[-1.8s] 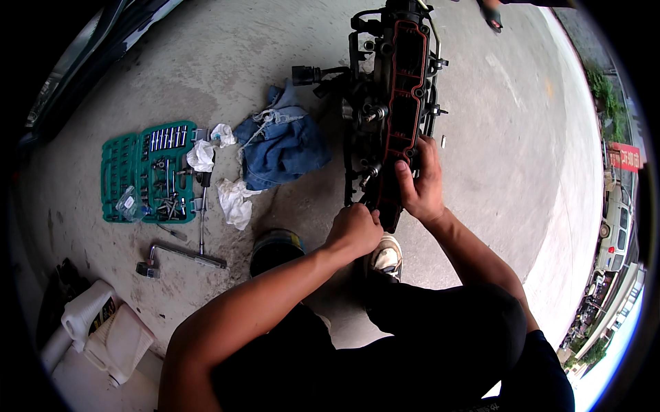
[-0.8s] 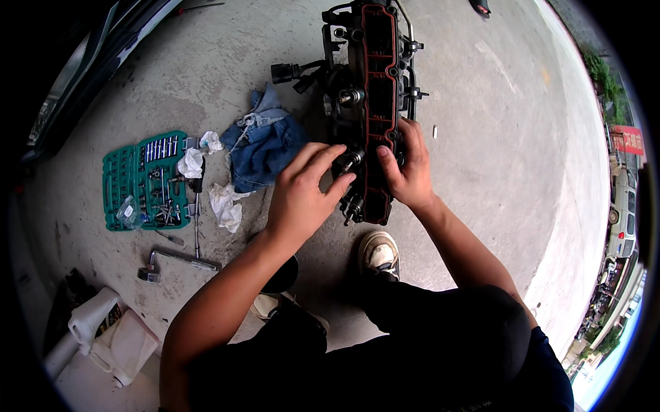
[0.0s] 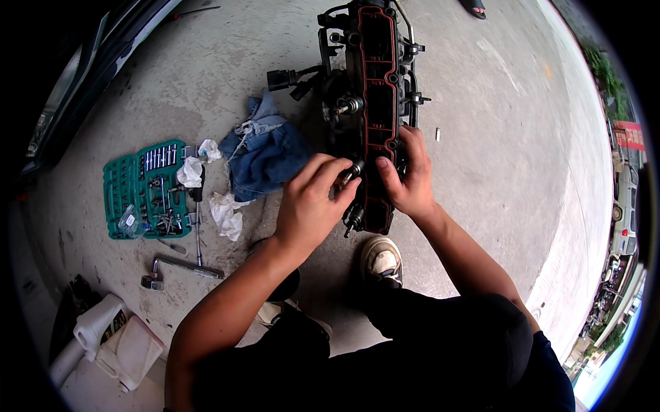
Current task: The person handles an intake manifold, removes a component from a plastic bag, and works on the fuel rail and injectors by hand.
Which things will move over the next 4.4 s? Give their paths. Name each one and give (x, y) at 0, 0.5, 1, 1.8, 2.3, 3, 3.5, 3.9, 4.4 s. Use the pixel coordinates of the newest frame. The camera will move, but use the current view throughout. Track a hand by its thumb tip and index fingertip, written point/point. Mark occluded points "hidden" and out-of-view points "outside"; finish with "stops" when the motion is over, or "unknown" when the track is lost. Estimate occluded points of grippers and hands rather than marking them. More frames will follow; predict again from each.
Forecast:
black intake manifold: (371, 111) (371, 105) (358, 105) (356, 105) (337, 99) (303, 107) (329, 89) (318, 90) (291, 96)
left hand: (354, 182)/(349, 161) (357, 179)/(353, 162) (334, 186)/(330, 169) (331, 161)/(329, 157) (263, 162)/(271, 168) (280, 181)/(281, 163) (308, 161)/(318, 144) (305, 139)/(321, 143) (297, 149)/(312, 159)
right hand: (380, 160)/(394, 129) (379, 163)/(393, 131) (370, 165)/(384, 131) (364, 167)/(377, 132) (343, 159)/(354, 128) (314, 180)/(311, 157) (318, 171)/(313, 159) (316, 166)/(307, 158) (299, 181)/(291, 167)

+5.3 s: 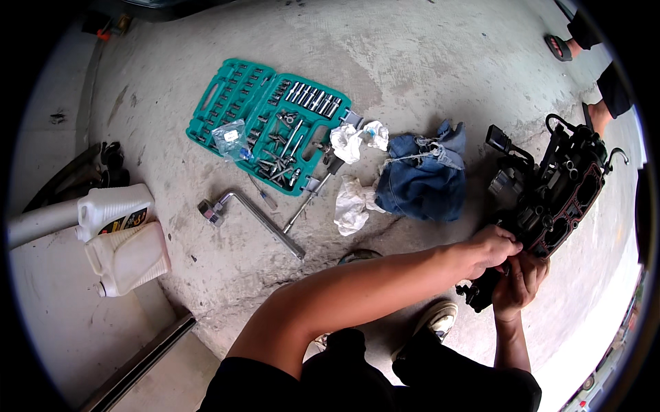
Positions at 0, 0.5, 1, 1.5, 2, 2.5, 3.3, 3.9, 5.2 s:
black intake manifold: (547, 201) (550, 202) (557, 210) (555, 213) (558, 213) (564, 225) (573, 226) (565, 217) (563, 212)
left hand: (522, 245)/(523, 255) (525, 226)/(532, 239) (535, 243)/(536, 248) (529, 243)/(531, 248) (530, 242)/(533, 247) (525, 274)/(532, 258) (539, 274)/(546, 262) (547, 241)/(544, 242) (544, 231)/(543, 231)
right hand: (511, 267)/(513, 252) (520, 261)/(521, 247) (520, 267)/(524, 253) (515, 267)/(522, 252) (518, 267)/(525, 256) (521, 273)/(533, 261) (534, 273)/(558, 255) (533, 263)/(544, 256) (527, 262)/(541, 252)

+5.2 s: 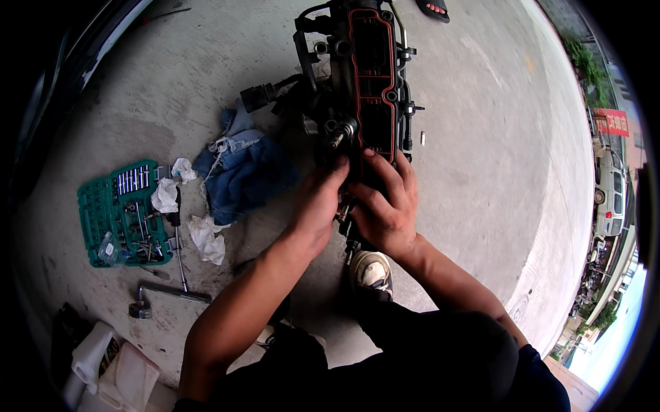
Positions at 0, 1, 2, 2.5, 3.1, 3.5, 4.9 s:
black intake manifold: (363, 108) (319, 152) (339, 107) (332, 132) (333, 138) (338, 129) (343, 141)
left hand: (342, 157)/(358, 151) (226, 235)/(218, 217) (317, 143)/(306, 117) (300, 172)/(289, 134) (261, 151)/(245, 121) (270, 123)/(259, 99) (146, 303)/(134, 291)
right hand: (355, 206)/(355, 186) (319, 184)/(301, 109) unknown

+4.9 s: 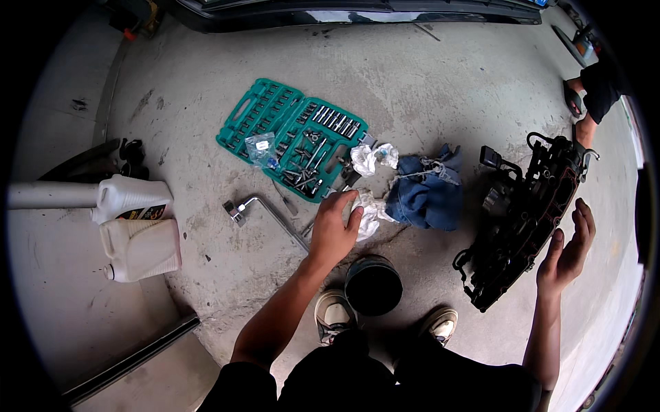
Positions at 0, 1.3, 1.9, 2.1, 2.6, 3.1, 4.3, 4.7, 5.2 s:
metal fuel injector with blue O-ring: hidden hidden (340, 174) (388, 204) (416, 251) (365, 235) (371, 236) (377, 259) (398, 262)
blue denim rag: (426, 192) (420, 199) (435, 242) stops
left hand: (358, 209)/(354, 193) (324, 179)/(316, 156) (306, 171)/(312, 168) (344, 206)/(350, 195) (401, 254)/(413, 254) (348, 238)/(372, 232) (355, 249)/(367, 243) (378, 277)/(369, 242) (399, 284)/(386, 250)
right hand: (566, 229)/(578, 206) (397, 227)/(400, 208) (396, 204)/(395, 185) (419, 216)/(417, 193) (434, 249)/(425, 248) (411, 323)/(390, 301) (390, 311)/(373, 291) (467, 283)/(428, 245) (475, 314)/(425, 261)

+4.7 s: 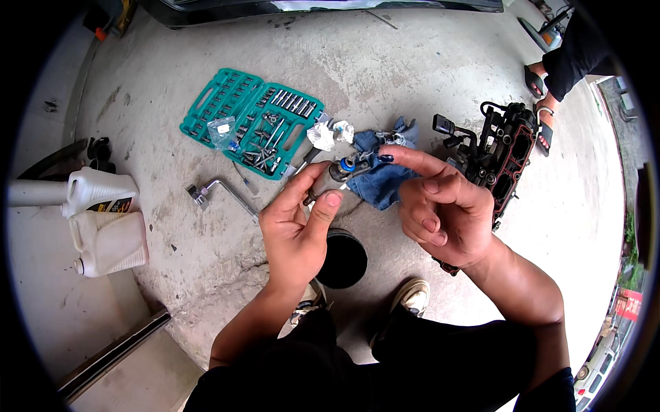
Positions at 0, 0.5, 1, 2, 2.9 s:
metal fuel injector with blue O-ring: (335, 176) (356, 174) (373, 184) (338, 167) (355, 171)
left hand: (337, 193)/(326, 162) (359, 196)/(343, 164) (368, 203)/(363, 173) (324, 182)/(325, 174) (347, 188)/(345, 173)
right hand: (430, 186)/(384, 152) (445, 209)/(381, 157) (444, 202)/(379, 155) (410, 214)/(390, 150) (418, 188)/(383, 180)

